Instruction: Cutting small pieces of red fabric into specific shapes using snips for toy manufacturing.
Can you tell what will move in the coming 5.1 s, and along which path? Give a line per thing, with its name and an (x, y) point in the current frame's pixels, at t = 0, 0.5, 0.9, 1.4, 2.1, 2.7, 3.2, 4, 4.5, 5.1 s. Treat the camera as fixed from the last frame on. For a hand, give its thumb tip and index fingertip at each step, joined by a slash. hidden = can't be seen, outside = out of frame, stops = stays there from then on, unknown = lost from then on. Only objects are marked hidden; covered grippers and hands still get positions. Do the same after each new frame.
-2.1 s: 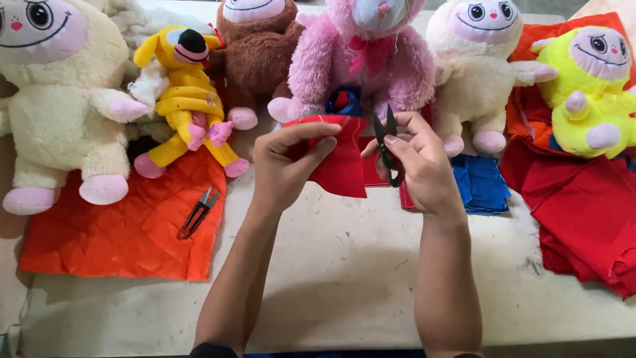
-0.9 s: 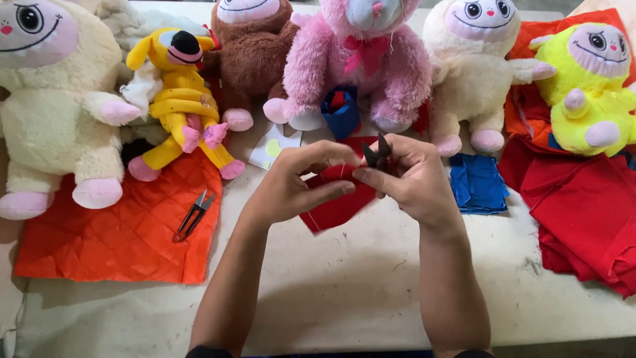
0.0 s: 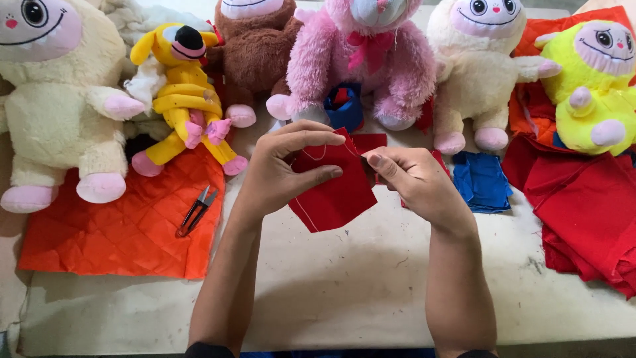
red fabric piece with white stitching: (334, 191) (331, 188) (325, 186) (323, 185) (318, 183) (318, 183) (318, 183) (319, 183) (313, 178) (322, 176)
black thread snips: (366, 162) (361, 160) (357, 161) (354, 158) (352, 156) hidden hidden hidden (357, 150) (351, 151)
left hand: (338, 165)/(342, 139) (337, 165)/(341, 133) (332, 164)/(336, 132) (333, 168)/(337, 133) (330, 165)/(333, 132) (331, 164)/(332, 126) (331, 165)/(333, 127) (338, 171)/(338, 127) (328, 168)/(326, 118) (341, 184)/(346, 134)
right hand: (372, 153)/(354, 173) (361, 153)/(346, 173) (363, 153)/(349, 172) (359, 153)/(349, 170) (358, 151)/(348, 165) (352, 146)/(340, 156) (352, 144)/(340, 154) (353, 144)/(339, 151) (365, 137)/(348, 149) (359, 148)/(344, 153)

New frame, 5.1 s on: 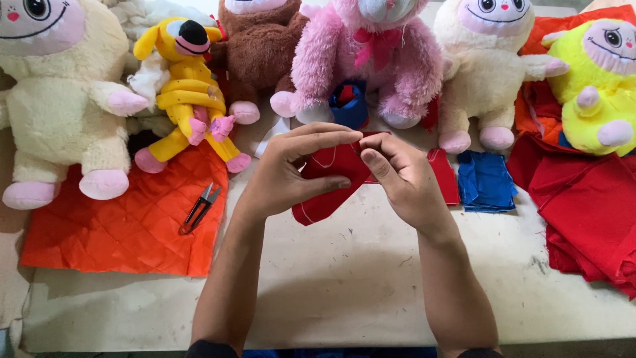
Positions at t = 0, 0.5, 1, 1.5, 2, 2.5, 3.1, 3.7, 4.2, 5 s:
red fabric piece with white stitching: (330, 174) (330, 174) (332, 175) (335, 179) (334, 177) (331, 176) (340, 190) (328, 198) (327, 190) (340, 194)
black thread snips: (360, 149) (355, 144) (355, 143) (355, 145) (355, 146) (355, 148) (385, 163) (393, 161) (385, 156) (393, 152)
left hand: (350, 182)/(356, 132) (351, 175)/(354, 124) (352, 177)/(355, 124) (356, 182)/(359, 123) (355, 186)/(354, 116) (352, 179)/(350, 110) (359, 206)/(366, 126) (345, 181)/(360, 136) (348, 171)/(357, 142) (352, 172)/(359, 166)
right hand: (367, 146)/(352, 151) (359, 138)/(345, 149) (359, 139)/(343, 150) (360, 139)/(343, 151) (357, 139)/(345, 153) (359, 143)/(348, 153) (356, 170)/(366, 149) (360, 167)/(357, 167) (361, 162)/(360, 165) (367, 159)/(365, 161)

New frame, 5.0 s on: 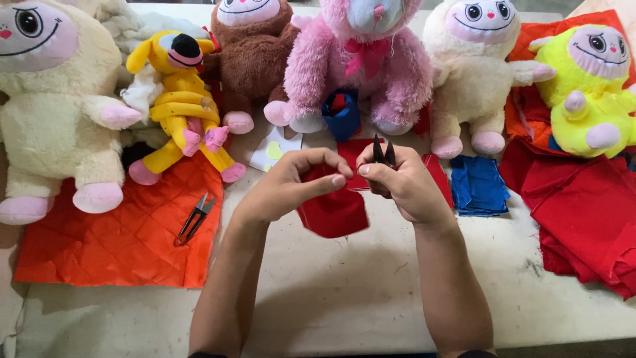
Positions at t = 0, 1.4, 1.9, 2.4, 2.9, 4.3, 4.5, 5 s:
red fabric piece with white stitching: (333, 204) (321, 177) (331, 197) (325, 198) (321, 206) (306, 170) (318, 186) (332, 182)
black thread snips: (384, 161) (357, 173) (354, 175) (349, 175) (351, 188) (358, 104) (356, 145) (385, 149)
left hand: (344, 181)/(351, 176) (334, 174)/(330, 124) (347, 176)/(352, 148) (343, 175)/(348, 156) (340, 183)/(343, 175) (314, 149)/(314, 127) (332, 168)/(333, 133) (337, 172)/(343, 133)
right hand: (359, 168)/(357, 170) (371, 153)/(350, 190) (361, 150)/(339, 183) (353, 152)/(339, 189) (350, 157)/(346, 210) (337, 109)/(330, 109) (325, 155)/(325, 152) (359, 160)/(354, 152)

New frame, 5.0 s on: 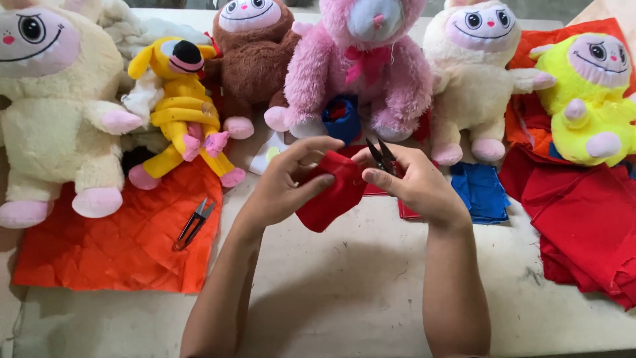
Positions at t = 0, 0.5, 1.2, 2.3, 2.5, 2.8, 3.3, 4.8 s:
red fabric piece with white stitching: (331, 191) (348, 158) (350, 158) (317, 132) (308, 128) (309, 132) stops
black thread snips: (384, 159) (413, 141) (423, 150) (373, 161) (343, 171) (337, 170) (333, 162) (333, 162)
left hand: (336, 181)/(342, 143) (289, 134)/(334, 131) (320, 160)/(358, 138) (312, 152)/(298, 122) (305, 148)/(286, 119) (317, 155)/(290, 115) (324, 161)/(294, 114) (326, 159)/(291, 112)
right hand: (358, 169)/(353, 161) (382, 136)/(394, 137) (394, 136)/(405, 144) (386, 136)/(351, 154) (353, 146)/(322, 179) (343, 150)/(321, 179) (336, 150)/(328, 186) (340, 153)/(326, 164)

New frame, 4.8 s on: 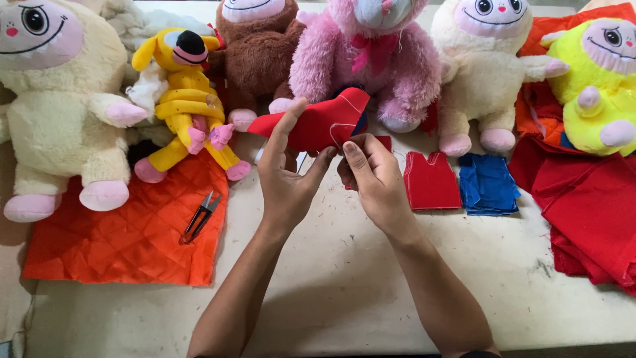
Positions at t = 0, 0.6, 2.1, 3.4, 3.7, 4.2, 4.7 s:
red fabric piece with white stitching: (320, 123) (318, 120) (317, 114) (318, 122) (345, 143) (361, 147) (326, 134)
black thread snips: (342, 151) (340, 149) (344, 156) (408, 137) (391, 144) (408, 136) (343, 160)
left hand: (335, 149)/(299, 100) (332, 149)/(295, 99) (341, 156)/(282, 92) (329, 176)/(296, 92) (323, 193)/(334, 119) (341, 158)/(345, 135) (320, 140)/(309, 111)
right hand: (349, 141)/(334, 153) (347, 143)/(337, 152) (352, 142)/(351, 145) (409, 120)/(379, 120) (365, 159)/(367, 159) (371, 136)/(378, 146) (353, 151)/(345, 181)

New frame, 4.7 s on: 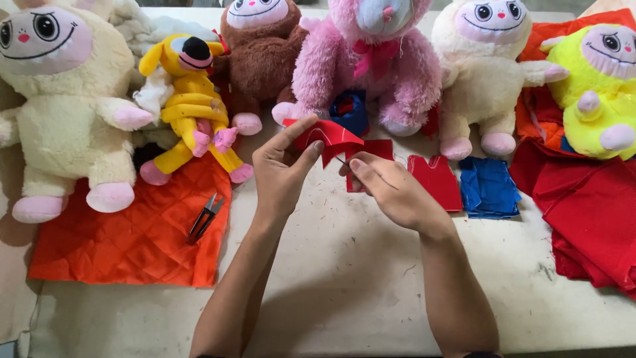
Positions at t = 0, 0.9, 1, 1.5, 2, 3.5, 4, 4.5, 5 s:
red fabric piece with white stitching: (328, 137) (336, 139) (335, 137) (336, 138) (335, 138) (334, 138) (335, 137) (341, 141) (342, 142)
left hand: (323, 143)/(312, 115) (334, 153)/(322, 116) (333, 152)/(320, 115) (333, 153)/(320, 116) (333, 155)/(320, 116) (334, 160)/(318, 117) (332, 161)/(316, 114) (338, 166)/(324, 118) (337, 167)/(325, 117)
right hand: (355, 154)/(347, 184) (350, 149)/(344, 185) (349, 148)/(344, 185) (347, 150)/(343, 185) (348, 150)/(340, 181) (346, 149)/(336, 177) (346, 155)/(338, 185) (345, 150)/(333, 166) (344, 148)/(333, 167)

